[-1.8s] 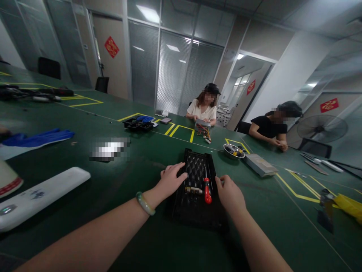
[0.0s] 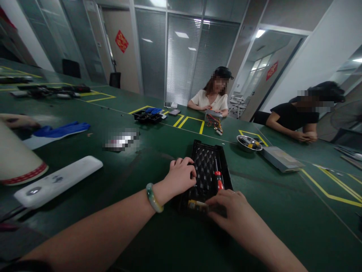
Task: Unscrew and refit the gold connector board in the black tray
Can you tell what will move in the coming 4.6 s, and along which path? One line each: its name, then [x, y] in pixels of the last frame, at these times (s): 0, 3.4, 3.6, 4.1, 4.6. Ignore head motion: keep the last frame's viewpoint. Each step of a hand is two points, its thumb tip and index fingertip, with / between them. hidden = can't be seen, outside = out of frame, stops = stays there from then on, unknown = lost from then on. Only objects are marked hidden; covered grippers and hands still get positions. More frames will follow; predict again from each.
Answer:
left hand: [194, 178]/[195, 178] [198, 172]/[197, 176] stops

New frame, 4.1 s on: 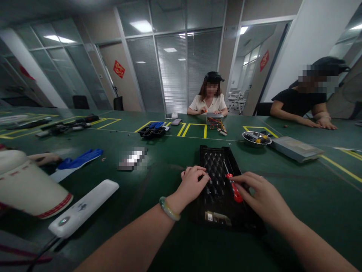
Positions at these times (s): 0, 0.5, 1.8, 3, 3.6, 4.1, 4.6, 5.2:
gold connector board: [218, 218] [215, 217] [217, 214] [237, 177] [215, 216] stops
left hand: [208, 176]/[209, 180] [209, 177]/[211, 184] [208, 176]/[211, 181] [200, 167]/[204, 166] [201, 167]/[205, 167] [202, 169]/[206, 168] [203, 169]/[207, 169] [204, 171]/[208, 171]
right hand: [237, 184]/[230, 181] [221, 214]/[217, 216] [225, 213]/[219, 213] [241, 181]/[237, 183] [223, 212]/[217, 213] [225, 215]/[218, 216] stops

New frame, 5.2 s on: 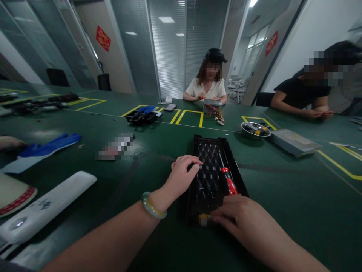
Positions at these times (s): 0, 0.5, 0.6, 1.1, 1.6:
left hand: [197, 165]/[202, 165] [198, 164]/[202, 166] [198, 164]/[202, 166] [207, 179]/[211, 177] [212, 191]/[218, 187]
right hand: [218, 216]/[211, 219] [220, 195]/[215, 194] [220, 195]/[215, 196] [225, 195]/[219, 196] [230, 193]/[225, 193]

